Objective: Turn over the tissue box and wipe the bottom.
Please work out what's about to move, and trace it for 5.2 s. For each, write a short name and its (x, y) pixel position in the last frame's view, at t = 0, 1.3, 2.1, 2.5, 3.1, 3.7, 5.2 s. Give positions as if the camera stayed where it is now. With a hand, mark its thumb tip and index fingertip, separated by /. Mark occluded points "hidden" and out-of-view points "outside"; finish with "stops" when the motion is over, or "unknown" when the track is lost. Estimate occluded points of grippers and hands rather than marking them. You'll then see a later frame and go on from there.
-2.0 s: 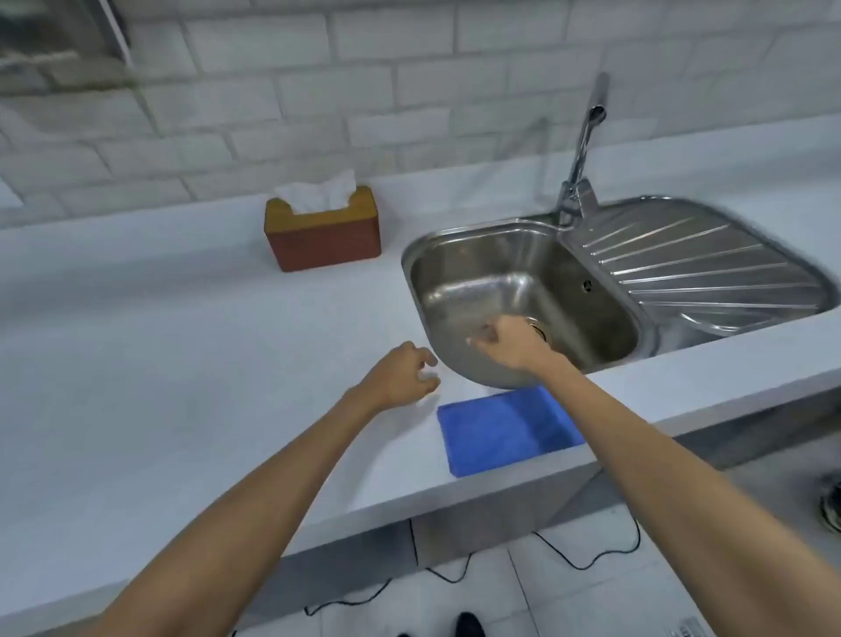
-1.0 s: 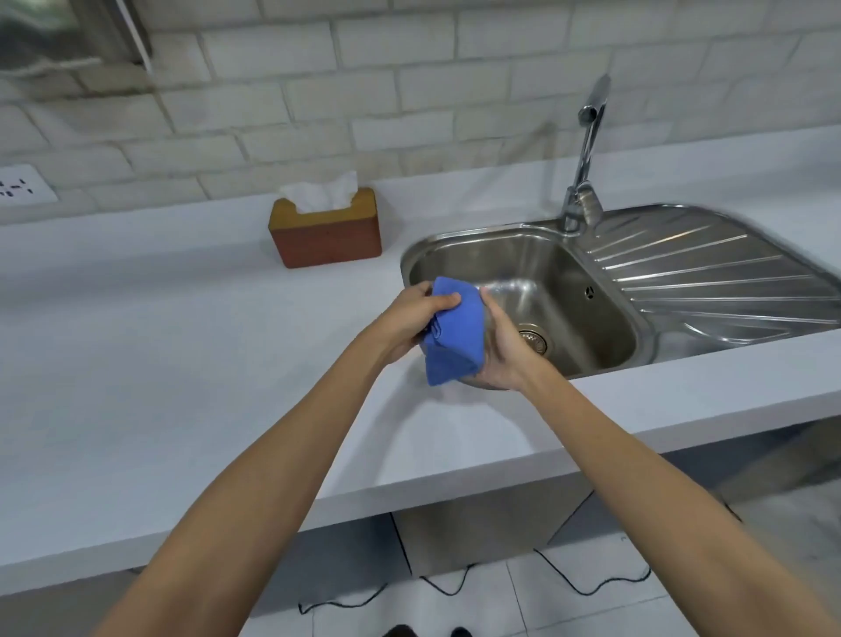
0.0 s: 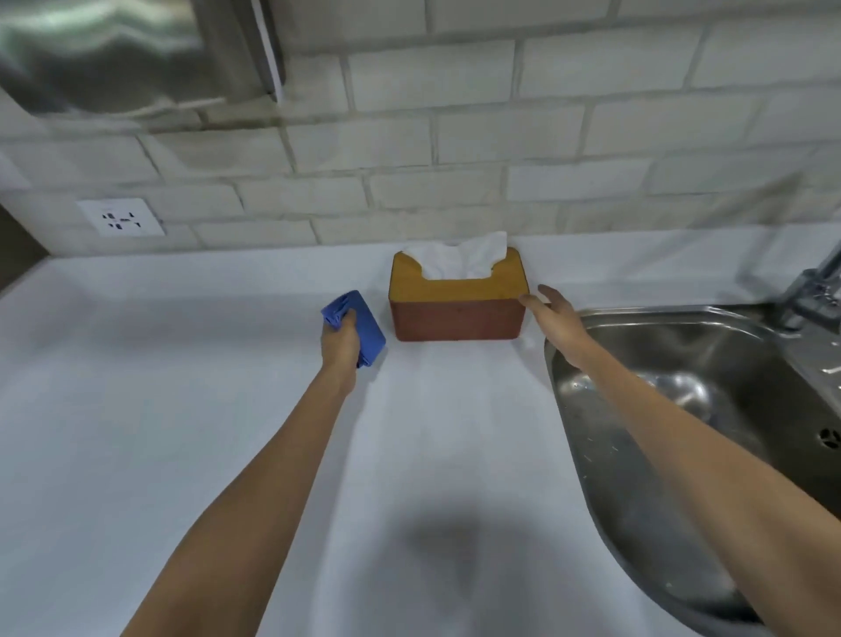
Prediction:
blue cloth: (357, 327) (361, 335) (379, 402) (391, 337) (397, 339) (388, 310) (423, 319)
red-brown tissue box with yellow lid: (459, 296) (457, 351) (457, 336) stops
left hand: (353, 316)/(360, 321) (364, 299)/(371, 329) (364, 390)/(373, 385) (410, 349)/(378, 306) (425, 350)/(416, 319) (405, 320)/(391, 283) (451, 329)/(452, 305)
right hand: (521, 290)/(534, 283) (516, 314)/(533, 303) (512, 383)/(524, 302) (514, 383)/(523, 306) (512, 383)/(521, 306) stops

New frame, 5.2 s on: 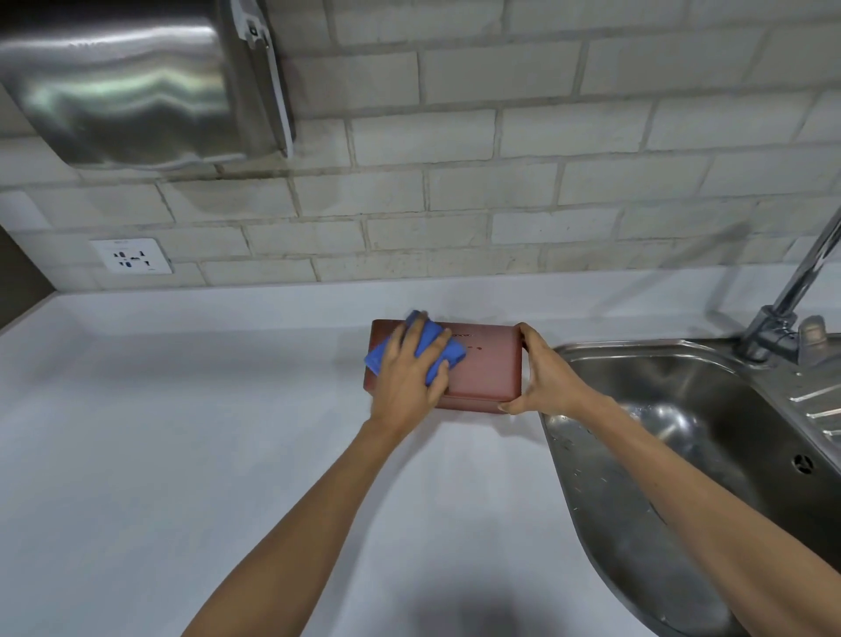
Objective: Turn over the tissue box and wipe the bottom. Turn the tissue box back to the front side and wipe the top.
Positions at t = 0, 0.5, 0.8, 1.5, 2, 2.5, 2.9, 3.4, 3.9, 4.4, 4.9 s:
blue cloth: (417, 349) (421, 343) (417, 379) (460, 352) (470, 343) (476, 370) (401, 378) (399, 411) (394, 453) (364, 431) (358, 472)
red-brown tissue box with yellow lid: (447, 366) (447, 366) (445, 364) (435, 365) (434, 364) (436, 361) (442, 364) (437, 389) (416, 403) (413, 401) (402, 391)
left hand: (443, 359)/(443, 336) (444, 348)/(443, 329) (431, 392)/(438, 364) (481, 360)/(479, 338) (496, 345)/(491, 325) (502, 379)/(494, 347) (404, 400)/(406, 360) (388, 396)/(372, 400) (416, 421)/(395, 432) (384, 419)/(360, 409) (365, 448)/(343, 451)
right hand: (495, 410)/(507, 335) (493, 410)/(505, 335) (494, 410)/(503, 339) (485, 411)/(506, 334) (482, 408)/(501, 337) (490, 407)/(505, 333) (490, 409)/(501, 338) (441, 454)/(484, 385) (425, 488)/(435, 429) (459, 418)/(475, 390) (434, 304)/(432, 304)

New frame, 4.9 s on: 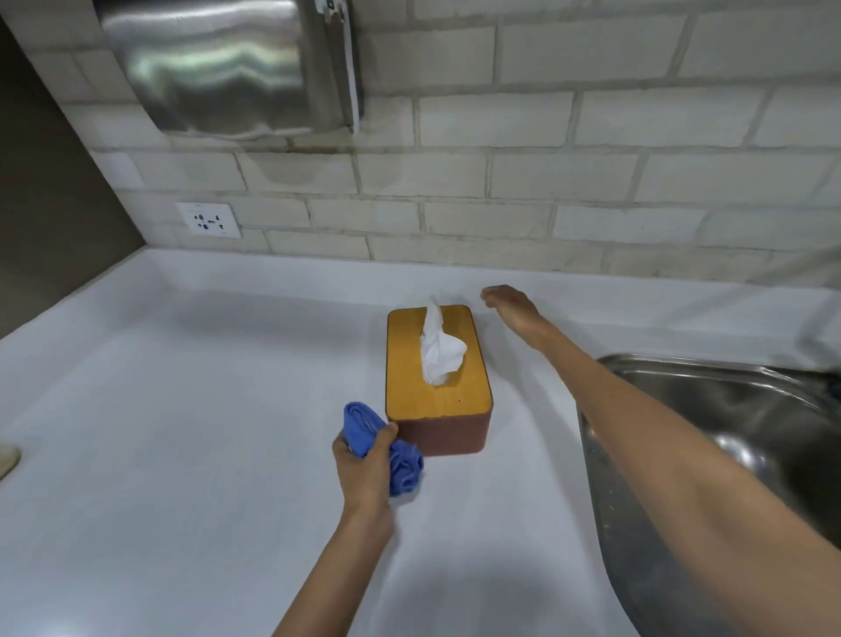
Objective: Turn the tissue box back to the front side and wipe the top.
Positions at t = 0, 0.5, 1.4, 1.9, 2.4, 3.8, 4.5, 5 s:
blue cloth: (385, 449) (414, 435) (378, 404) (392, 368) (397, 355) (435, 358) (432, 350) (441, 336)
red-brown tissue box with yellow lid: (438, 378) (431, 371) (455, 384) (478, 372) (482, 362) (489, 360) stops
left hand: (394, 427)/(374, 427) (427, 401)/(404, 417) (385, 370)/(384, 382) (403, 323)/(402, 353) (406, 315)/(408, 341) (448, 369)/(444, 341) (448, 360)/(444, 333) (475, 332)/(462, 313)
right hand: (481, 295)/(479, 295) (457, 305)/(461, 312) (528, 367)/(527, 355) (527, 383)/(557, 335) (526, 408)/(555, 322) (532, 403)/(547, 328) stops

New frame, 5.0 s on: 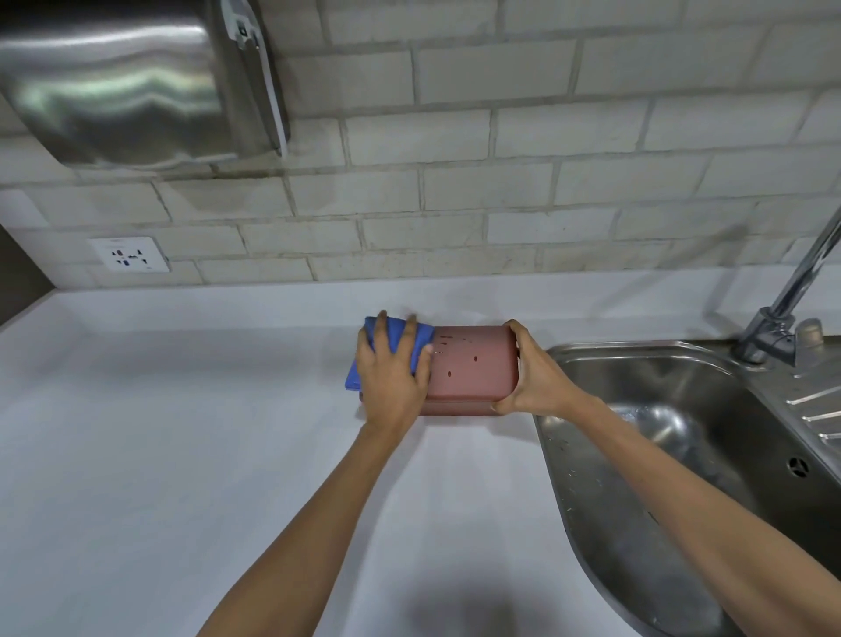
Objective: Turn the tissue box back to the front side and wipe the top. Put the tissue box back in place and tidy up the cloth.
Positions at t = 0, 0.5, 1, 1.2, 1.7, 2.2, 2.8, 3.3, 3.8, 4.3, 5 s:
blue cloth: (393, 349) (410, 352) (438, 378) (409, 380) (421, 374) (435, 358) (484, 348) (391, 349) (418, 364) (395, 410) (381, 432)
red-brown tissue box with yellow lid: (443, 370) (443, 371) (437, 372) (438, 371) (438, 371) (433, 369) (429, 370) (436, 370) (430, 369) (419, 383) (413, 384)
left hand: (426, 341)/(412, 324) (439, 349)/(429, 331) (463, 380)/(457, 361) (422, 374)/(417, 355) (433, 367)/(426, 351) (450, 353)/(443, 337) (510, 353)/(504, 336) (416, 341)/(400, 327) (431, 357)/(412, 338) (426, 376)/(379, 396) (383, 405)/(379, 417)
right hand: (489, 407)/(495, 331) (488, 407)/(495, 329) (480, 410)/(494, 331) (485, 410)/(494, 337) (481, 413)/(495, 342) (479, 414)/(497, 339) (482, 413)/(495, 352) (479, 414)/(500, 339) (463, 424)/(497, 348) (426, 461)/(448, 386) (442, 416)/(471, 381)

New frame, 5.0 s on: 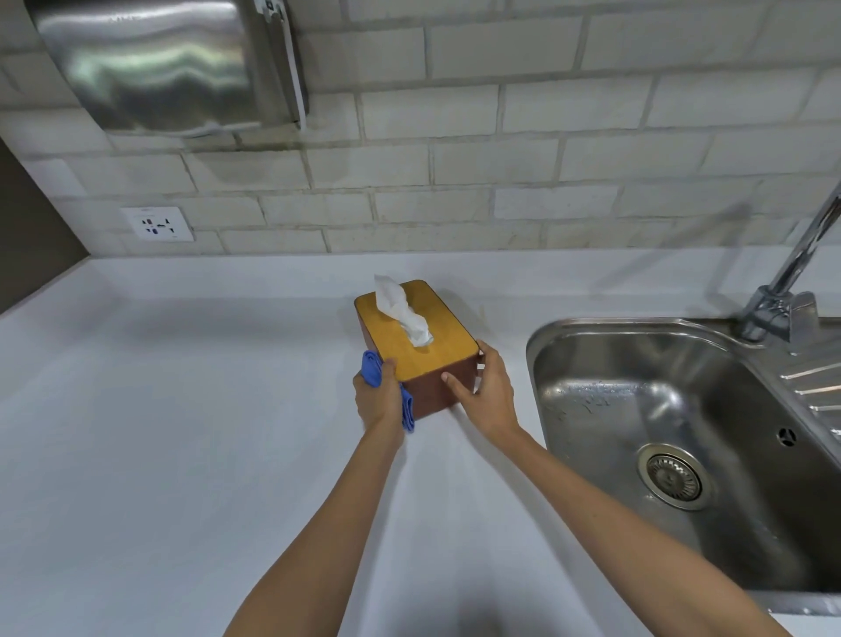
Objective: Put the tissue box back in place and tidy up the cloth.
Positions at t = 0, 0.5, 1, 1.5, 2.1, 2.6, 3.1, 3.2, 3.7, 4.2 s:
blue cloth: (386, 386) (448, 436) (526, 439) (669, 582) outside outside outside outside hidden hidden
red-brown tissue box with yellow lid: (418, 347) (415, 346) (415, 346) (415, 346) (415, 346) (415, 346) (419, 347) (417, 348) (433, 343) (450, 315)
left hand: (389, 361)/(385, 374) (429, 397)/(455, 411) (503, 409)/(495, 419) (584, 509)/(576, 556) (647, 598)/(601, 567) (600, 501)/(558, 481) (413, 381)/(393, 410) (407, 365)/(380, 396) (401, 347)/(402, 355) (383, 264)/(385, 281)
right hand: (444, 373)/(472, 343) (462, 384)/(453, 410) (519, 433)/(509, 425) (730, 565)/(703, 530) outside/(784, 586) (700, 507)/(690, 493) (525, 327)/(525, 336) (510, 315)/(511, 323) (480, 284)/(498, 284) (503, 290)/(502, 291)

